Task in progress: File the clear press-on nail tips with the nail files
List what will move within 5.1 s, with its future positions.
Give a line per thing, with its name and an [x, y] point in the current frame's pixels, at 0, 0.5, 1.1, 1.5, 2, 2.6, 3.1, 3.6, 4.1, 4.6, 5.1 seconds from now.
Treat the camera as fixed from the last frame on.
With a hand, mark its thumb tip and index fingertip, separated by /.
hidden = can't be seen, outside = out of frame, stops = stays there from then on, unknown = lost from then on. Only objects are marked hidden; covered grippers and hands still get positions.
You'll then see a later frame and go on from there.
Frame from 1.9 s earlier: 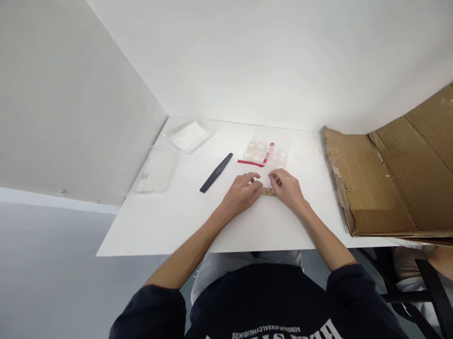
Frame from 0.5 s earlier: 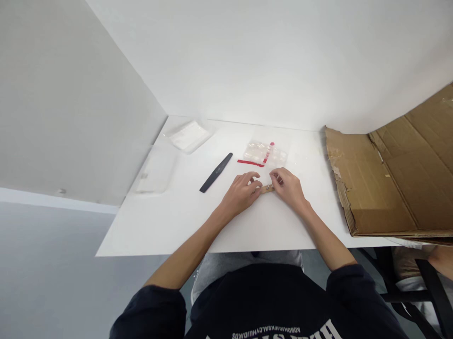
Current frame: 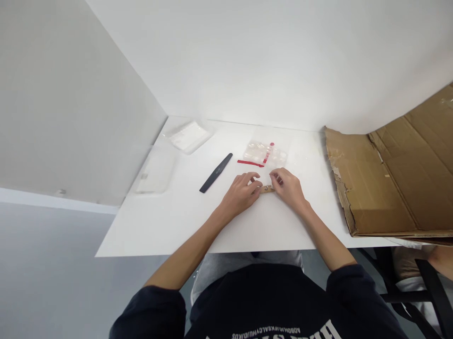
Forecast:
right hand: [273, 177]/[269, 178] [273, 177]/[269, 178] [272, 178]/[268, 180] [272, 178]/[268, 179] [273, 176]/[268, 176] [270, 178]/[267, 180] [263, 184]/[259, 184] [262, 186]/[258, 176] stops

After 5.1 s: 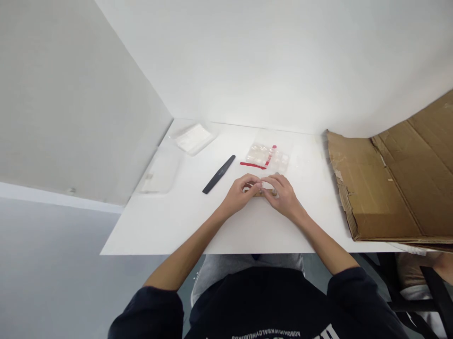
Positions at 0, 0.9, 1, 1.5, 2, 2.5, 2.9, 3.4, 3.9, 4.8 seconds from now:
black nail file: [219, 174] [219, 174] [219, 174] [219, 174] [219, 174] [219, 174] [219, 174] [219, 174] [219, 174] [246, 110]
grey nail buffer file: [277, 176] [277, 176] [277, 176] [284, 188] [284, 169] [292, 192] [305, 186] stops
clear press-on nail tip: [261, 183] [263, 184] [263, 185] [256, 189] [256, 155] [245, 186] [252, 206] [260, 210] [263, 203] [301, 137]
left hand: [262, 184]/[261, 187] [262, 183]/[260, 188] [260, 182]/[257, 187] [255, 189]/[250, 193] [253, 157]/[255, 161] [244, 187]/[241, 192] [250, 201]/[249, 206] [263, 210]/[258, 215] [259, 196]/[259, 199] [238, 122]/[236, 108]
right hand: [263, 188]/[259, 180] [271, 179]/[271, 169] [283, 172]/[283, 166] [289, 192]/[288, 190] [290, 176]/[287, 171] [287, 189]/[285, 181] [271, 214]/[249, 210] [274, 218]/[256, 215] [264, 203]/[268, 208] [308, 130]/[307, 123]

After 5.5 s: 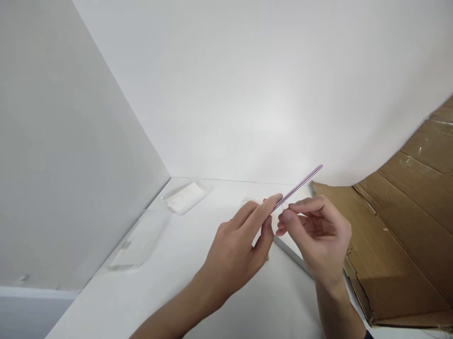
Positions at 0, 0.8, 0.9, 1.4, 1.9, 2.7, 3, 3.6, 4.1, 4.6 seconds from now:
black nail file: [292, 192] [291, 194] [291, 194] [290, 192] [287, 192] [283, 192] [285, 192] [280, 194] stops
clear press-on nail tip: [285, 208] [286, 207] [293, 202] [287, 204] [284, 204] [282, 203] [285, 204] [279, 203] [279, 204] [273, 206]
left hand: [264, 217]/[282, 200] [263, 217]/[282, 201] [263, 216]/[281, 200] [263, 216]/[281, 200] [266, 217]/[282, 194] [267, 216]/[279, 194] [265, 216]/[279, 196] [253, 216]/[276, 200] [250, 215]/[271, 198] [249, 215]/[271, 201]
right hand: [284, 214]/[291, 219] [287, 209]/[293, 215] [293, 208]/[298, 213] [287, 211]/[292, 215] [284, 209]/[288, 215] [281, 208]/[285, 215] [283, 208]/[287, 216] [279, 209]/[282, 211] [279, 209]/[283, 212] [273, 210]/[277, 214]

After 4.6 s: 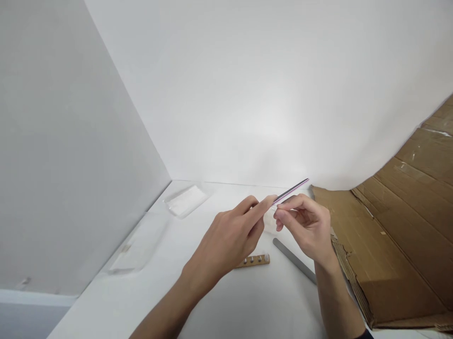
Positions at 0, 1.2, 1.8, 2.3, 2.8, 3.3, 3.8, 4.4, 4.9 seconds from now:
black nail file: [282, 198] [254, 179] [238, 200] [205, 252] [196, 257] stops
grey nail buffer file: [296, 261] [296, 261] [296, 261] [296, 261] [296, 261] [296, 261] [297, 249] [265, 189] [263, 184]
clear press-on nail tip: [277, 208] [294, 195] [309, 199] [303, 245] [290, 290] [273, 285] [274, 217] [247, 182] [255, 185]
left hand: [253, 217]/[275, 203] [243, 196]/[249, 174] [229, 218]/[232, 194] [201, 263]/[200, 261] [233, 274]/[235, 265] [271, 291]/[268, 293] [278, 219]/[271, 223] [244, 181]/[247, 186] [251, 184]/[254, 192]
right hand: [277, 212]/[281, 215] [294, 199]/[294, 189] [311, 201]/[310, 199] [304, 248]/[303, 234] [289, 295]/[290, 295] [278, 278]/[268, 286] [300, 257]/[295, 242] [267, 190]/[270, 164] [264, 197]/[262, 169]

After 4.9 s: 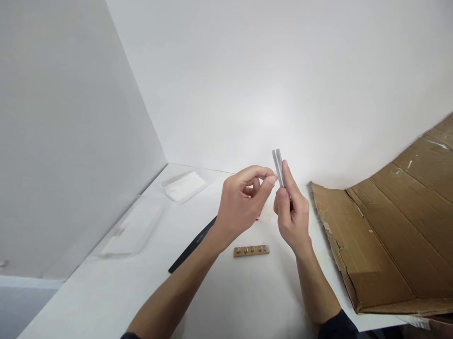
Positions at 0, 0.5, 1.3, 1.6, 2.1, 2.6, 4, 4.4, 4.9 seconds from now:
grey nail buffer file: [281, 177] [274, 179] [295, 176] [284, 183] [286, 183] [276, 183] [285, 177] [283, 178] [285, 173]
clear press-on nail tip: [275, 177] [268, 174] [273, 180] [272, 183] [272, 181] [268, 188] [272, 184] [273, 184] [269, 177]
left hand: [272, 176]/[273, 185] [269, 175]/[269, 183] [277, 178]/[267, 194] [277, 179]/[264, 195] [279, 179]/[260, 197] [280, 183]/[260, 201] [272, 181]/[269, 190] [274, 182]/[268, 191] [277, 179]/[260, 191]
right hand: [281, 190]/[280, 162] [277, 195]/[275, 165] [290, 195]/[290, 166] [284, 198]/[282, 169] [285, 196]/[290, 167] [287, 202]/[291, 171] [285, 194]/[276, 169] [286, 195]/[275, 171] [289, 197]/[276, 174]

